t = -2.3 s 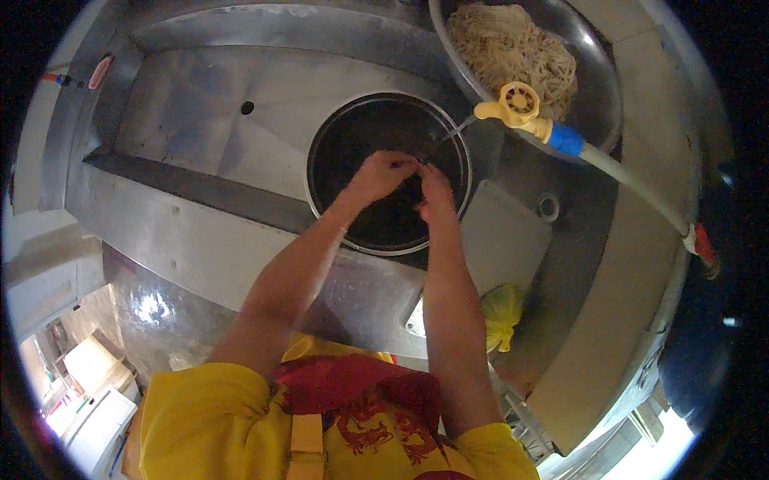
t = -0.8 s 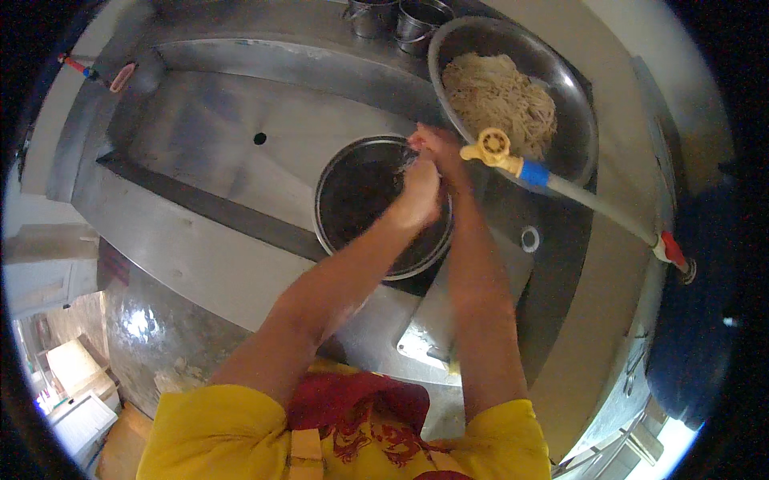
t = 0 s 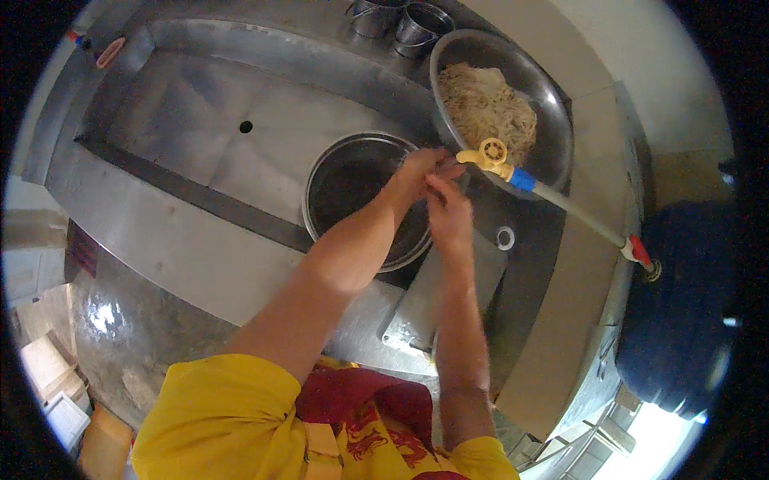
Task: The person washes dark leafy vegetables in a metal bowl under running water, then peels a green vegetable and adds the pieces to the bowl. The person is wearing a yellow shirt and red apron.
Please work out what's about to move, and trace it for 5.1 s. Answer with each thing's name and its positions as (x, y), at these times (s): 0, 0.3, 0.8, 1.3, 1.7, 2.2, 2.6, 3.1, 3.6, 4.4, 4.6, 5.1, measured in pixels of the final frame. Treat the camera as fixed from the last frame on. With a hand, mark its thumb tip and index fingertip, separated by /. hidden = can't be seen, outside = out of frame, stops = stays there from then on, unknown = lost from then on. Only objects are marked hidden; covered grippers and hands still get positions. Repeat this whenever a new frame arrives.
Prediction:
steel bowl of dark vegetables: (368, 202) (368, 202) (374, 201) (363, 194) (356, 190) (359, 202) (369, 227) (388, 245) (385, 236) (384, 247) (386, 250) (390, 266)
left hand: (445, 149)/(452, 154) (438, 180)/(431, 175) (316, 180)/(315, 161) (306, 171)/(304, 160) (300, 171)/(303, 165) (276, 164)/(298, 162) (284, 171)/(306, 172) (310, 187)/(329, 187) (312, 182)/(325, 185) (337, 188)/(351, 196) (344, 186)/(357, 194) (354, 218)/(357, 205)
right hand: (431, 195)/(429, 179) (489, 163)/(477, 136) (480, 155)/(508, 146) (418, 212)/(431, 194) (417, 209)/(428, 182) (435, 227)/(457, 184) (433, 264)/(466, 225) (443, 291)/(477, 254) (433, 293)/(466, 259) (408, 309)/(448, 282) (404, 312)/(450, 286) (451, 319)/(489, 299)

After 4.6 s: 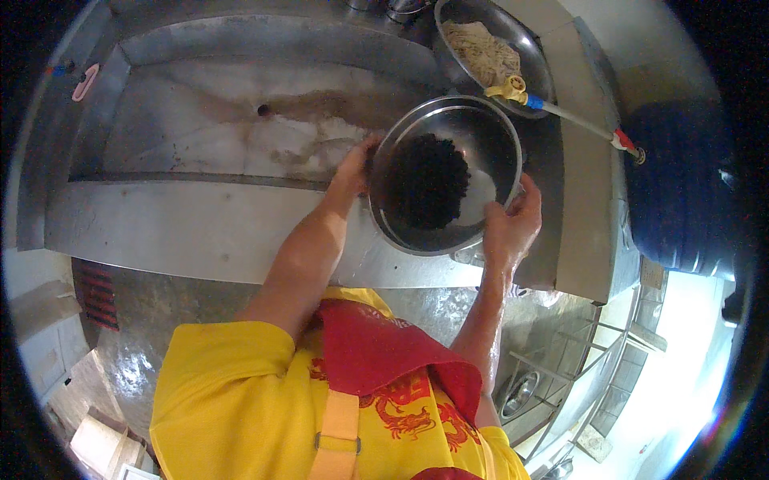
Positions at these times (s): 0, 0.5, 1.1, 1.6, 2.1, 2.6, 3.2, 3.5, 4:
steel bowl of dark vegetables: (445, 175) (457, 183) (477, 201) (480, 221) (481, 236) (479, 229) (487, 221) (458, 202) (466, 201)
left hand: (381, 138)/(393, 142) (390, 166)/(388, 155) (397, 272)/(407, 252) (295, 128)/(294, 122) (322, 111)/(321, 107) (307, 142)/(306, 135) (369, 112)/(370, 110) (402, 155)/(402, 152) (422, 164)/(429, 167)
right hand: (493, 205)/(518, 177) (519, 207)/(541, 185) (540, 232)/(554, 213) (535, 264)/(556, 242) (537, 280)/(560, 261) (532, 272)/(557, 258) (521, 258)/(543, 243) (512, 240)/(532, 222) (483, 204)/(501, 200)

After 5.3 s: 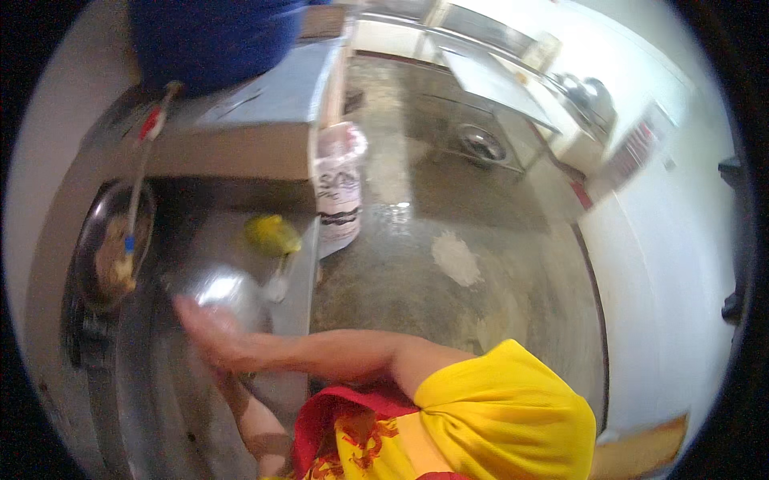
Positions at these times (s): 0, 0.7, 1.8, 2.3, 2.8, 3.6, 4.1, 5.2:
steel bowl of dark vegetables: (222, 310) (218, 311) (213, 312) (212, 313) (207, 324) (212, 316) (216, 319) (214, 295)
left hand: (207, 338)/(211, 330) (210, 329)/(219, 322) (209, 325)/(217, 317) (210, 323)/(217, 316) (201, 330)/(209, 321) (208, 324)/(216, 317) (217, 317)/(223, 316) (218, 298)/(221, 299)
right hand: (194, 330)/(189, 307) (209, 315)/(187, 288) (200, 334)/(176, 306) (198, 337)/(172, 309) (200, 346)/(171, 319) (201, 351)/(171, 323) (213, 334)/(183, 308) (197, 315)/(169, 290)

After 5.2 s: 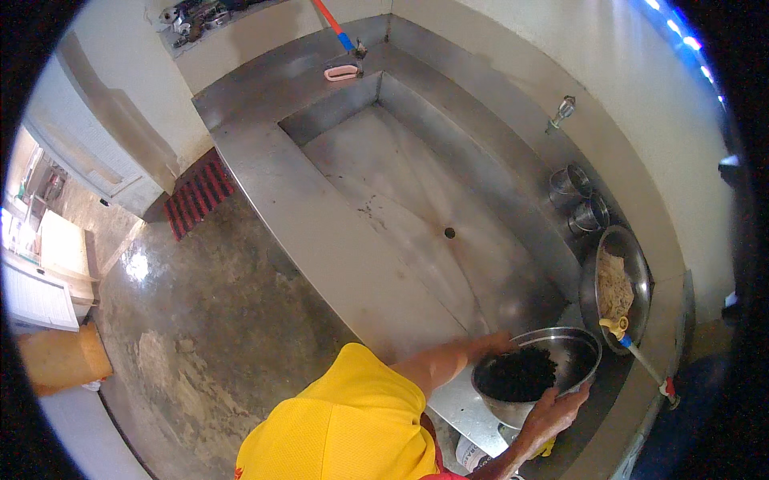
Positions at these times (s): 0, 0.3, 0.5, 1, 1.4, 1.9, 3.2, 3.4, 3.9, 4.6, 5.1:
steel bowl of dark vegetables: (536, 372) (535, 373) (532, 366) (528, 381) (526, 385) (520, 364) (513, 354) (488, 282) (434, 240) (454, 249) (454, 249)
knotted yellow-green plastic bag of food: (547, 448) (547, 448) (547, 448) (547, 448) (547, 448) (547, 448) (547, 448) (547, 448) (547, 448) (561, 419) (568, 417)
left hand: (520, 351)/(514, 347) (516, 355)/(511, 349) (504, 351)/(502, 342) (509, 323)/(492, 324) (533, 345)/(531, 338) (501, 342)/(496, 310) (526, 300)/(529, 293) (486, 224)/(489, 219) (401, 208)/(402, 206) (491, 288)/(496, 283) (551, 392)/(553, 380)
right hand: (557, 392)/(585, 380) (555, 394)/(586, 380) (552, 397)/(580, 384) (546, 425)/(569, 418) (541, 427)/(564, 419) (520, 378)/(539, 375) (515, 404)/(527, 400) (505, 338)/(517, 333) (531, 427)/(530, 440) (555, 414)/(551, 413) (564, 387)/(554, 380)

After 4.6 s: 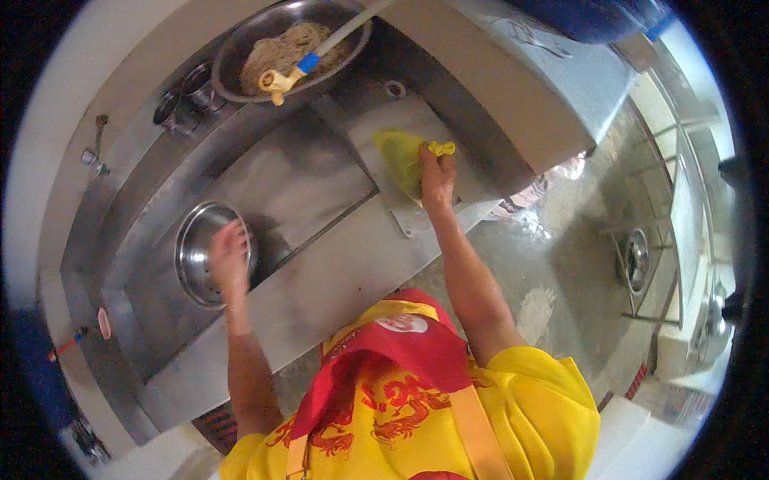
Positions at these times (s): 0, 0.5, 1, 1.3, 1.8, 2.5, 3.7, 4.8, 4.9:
knotted yellow-green plastic bag of food: (406, 162) (372, 179) (371, 193) (374, 202) (360, 210) (345, 217) (339, 219) (305, 193) (303, 192)
left hand: (238, 232)/(238, 222) (358, 176)/(351, 165) (352, 188)/(337, 174) (355, 197)/(338, 177) (346, 190)/(333, 182) (330, 177)/(328, 167) (309, 179)/(329, 171) (299, 153)/(311, 142) (294, 154)/(309, 144)
right hand: (426, 146)/(427, 148) (374, 141)/(367, 150) (360, 162)/(350, 161) (362, 175)/(357, 166) (354, 173)/(352, 165) (353, 157)/(339, 161) (323, 184)/(328, 168) (291, 162)/(298, 141) (290, 161)/(297, 142)

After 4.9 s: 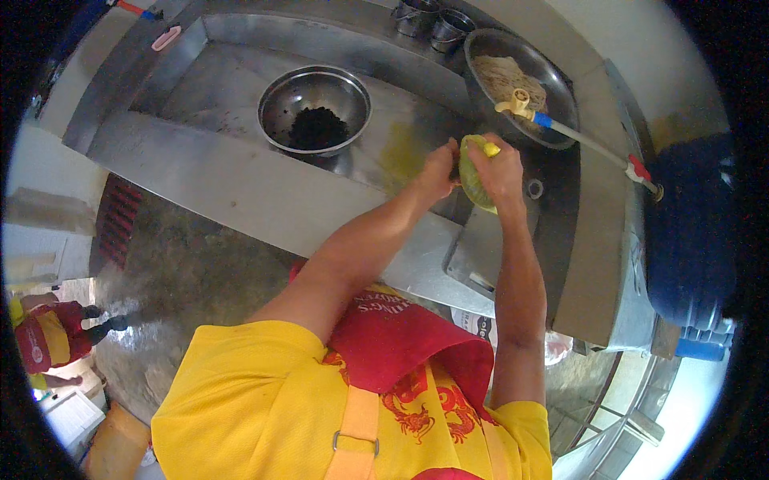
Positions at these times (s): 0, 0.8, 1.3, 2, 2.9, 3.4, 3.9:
knotted yellow-green plastic bag of food: (477, 172) (475, 172) (470, 171) (474, 164) (468, 184) (472, 186) (484, 190)
left hand: (453, 139)/(467, 147) (466, 153)/(472, 151) (470, 163)/(473, 150) (460, 132)/(471, 137) (459, 150)/(466, 161) (460, 150)/(470, 161) (465, 156)/(468, 168)
right hand: (470, 143)/(480, 140) (468, 143)/(477, 140) (463, 143)/(473, 137) (459, 131)/(468, 130) (460, 153)/(470, 149) (470, 156)/(475, 156) (487, 157)/(484, 156)

